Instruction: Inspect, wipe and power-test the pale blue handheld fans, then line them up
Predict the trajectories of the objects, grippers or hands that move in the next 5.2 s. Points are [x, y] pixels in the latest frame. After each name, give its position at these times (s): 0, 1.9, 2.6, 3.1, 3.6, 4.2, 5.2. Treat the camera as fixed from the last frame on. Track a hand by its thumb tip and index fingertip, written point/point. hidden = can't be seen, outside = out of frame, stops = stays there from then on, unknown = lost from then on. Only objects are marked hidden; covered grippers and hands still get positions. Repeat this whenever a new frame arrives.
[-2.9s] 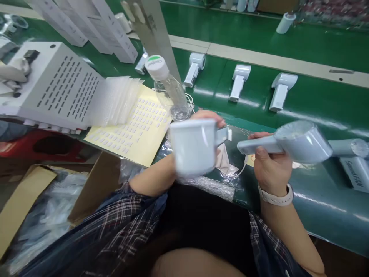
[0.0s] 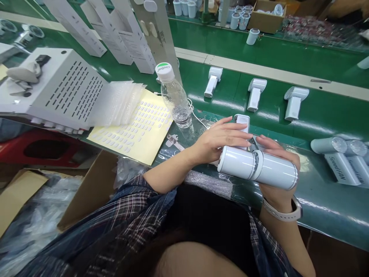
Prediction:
pale blue handheld fan: [238, 154] [194, 106] [220, 125] [213, 129] [218, 162] [141, 161] [198, 108]
pale blue handheld fan: [272, 167] [340, 177] hidden hidden hidden hidden hidden
pale blue handheld fan: [256, 93] [256, 93] [256, 93] [247, 107] [189, 134] stops
pale blue handheld fan: [295, 102] [295, 102] [315, 103] [263, 104] [201, 125] stops
clear plastic water bottle: [175, 96] [175, 96] [175, 96] [175, 96] [175, 96] [233, 165] [231, 212]
left hand: [239, 151]/[252, 148] [221, 123]/[214, 117] [221, 126]/[231, 127] [204, 127]/[231, 138] [198, 173]/[231, 172] [166, 157]/[190, 163] [198, 107]/[205, 108]
right hand: [250, 169]/[266, 154] [295, 160]/[304, 155] [302, 108]/[308, 112] [252, 121]/[260, 125] [198, 122]/[205, 95] [240, 143]/[229, 139] [230, 182]/[219, 201]

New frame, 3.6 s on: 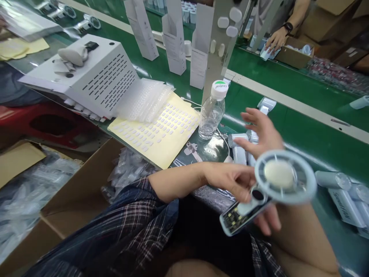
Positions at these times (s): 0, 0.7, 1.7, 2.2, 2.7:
pale blue handheld fan: [266, 192] [176, 170] [233, 125] [238, 131] [244, 138]
clear plastic water bottle: [213, 111] [284, 200] [257, 246] [222, 109] [213, 111]
left hand: [253, 204]/[273, 204] [210, 174]/[219, 180] [233, 124]/[241, 127] unknown
right hand: [233, 139]/[244, 114] [296, 178]/[266, 166] [256, 210]/[236, 227] [207, 119]/[228, 101] [228, 167]/[228, 158]

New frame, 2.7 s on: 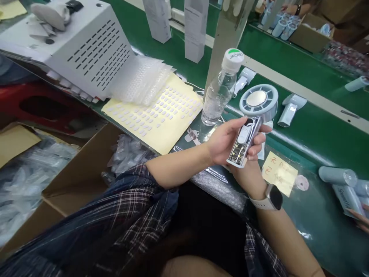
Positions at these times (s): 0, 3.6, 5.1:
pale blue handheld fan: [244, 80] [267, 97] hidden
pale blue handheld fan: [291, 109] [286, 95] hidden
stack of bubble wrap bags: [140, 80] [142, 75] [116, 48]
left hand: [247, 114]/[274, 126] [164, 95]/[153, 75] [144, 64]/[131, 35]
right hand: [230, 155]/[231, 146] [257, 98]/[272, 106] unknown

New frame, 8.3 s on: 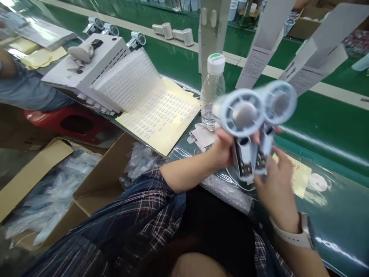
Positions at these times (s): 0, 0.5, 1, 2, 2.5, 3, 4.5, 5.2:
pale blue handheld fan: [242, 129] [251, 140] [261, 151] [268, 160] [266, 158] [268, 179] [264, 155] [293, 187]
pale blue handheld fan: [273, 122] [282, 142] [292, 164] [289, 174] [280, 175] [288, 197] [287, 171] [311, 159]
off-white wiping cloth: [204, 136] [206, 135] [343, 161] [332, 164] [315, 162] [298, 151] hidden hidden
white charging cable: [236, 183] hidden hidden [250, 184] stops
right hand: [252, 169]/[250, 169] [219, 132]/[215, 137] outside/[364, 148] [319, 161]/[286, 139] [294, 157]/[287, 147] [304, 159]/[264, 145] unknown

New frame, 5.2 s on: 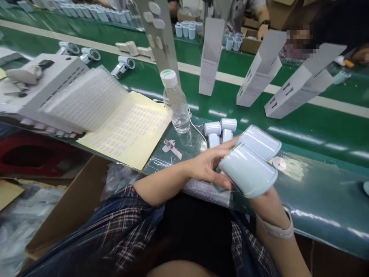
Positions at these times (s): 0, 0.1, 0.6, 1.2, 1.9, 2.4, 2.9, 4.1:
pale blue handheld fan: [247, 171] [243, 153] [237, 140] [237, 141] [235, 140] [235, 141] [228, 135] [239, 141]
pale blue handheld fan: [258, 145] [271, 147] [275, 152] [267, 153] [266, 154] [267, 155] [270, 155] [271, 158]
left hand: [229, 179]/[235, 161] [232, 158]/[236, 148] [242, 164]/[236, 148] [239, 167]/[237, 150] [240, 157]/[235, 148] [239, 157]/[238, 145] [227, 134]/[230, 132] [232, 145]/[229, 141]
right hand: [240, 177]/[240, 157] [246, 174]/[246, 156] [257, 167]/[258, 158] [252, 167]/[251, 158] [254, 163]/[251, 157] [254, 164]/[251, 157] [254, 167]/[253, 159] [256, 171]/[254, 162]

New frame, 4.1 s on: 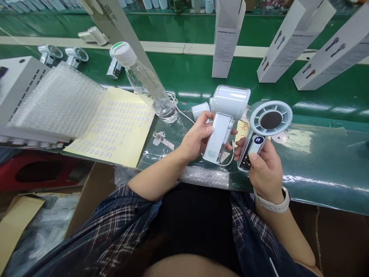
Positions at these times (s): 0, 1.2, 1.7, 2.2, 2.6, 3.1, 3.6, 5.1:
pale blue handheld fan: [225, 119] [229, 123] [229, 124] [230, 126] [230, 126] [230, 126] [230, 127] [225, 130]
pale blue handheld fan: [264, 132] [264, 133] [265, 134] [266, 138] [267, 139] [266, 139] [265, 140] [258, 138]
left hand: [215, 125]/[216, 122] [219, 129]/[218, 124] [219, 130]/[220, 124] [219, 133]/[220, 124] [220, 134]/[223, 121] [220, 134]/[222, 122] [219, 135]/[221, 123] [222, 124]/[227, 132]
right hand: [248, 150]/[246, 141] [248, 150]/[246, 141] [248, 151]/[246, 143] [247, 153]/[247, 145] [248, 153]/[247, 145] [248, 153]/[247, 144] [246, 153]/[248, 144] [265, 135]/[240, 144]

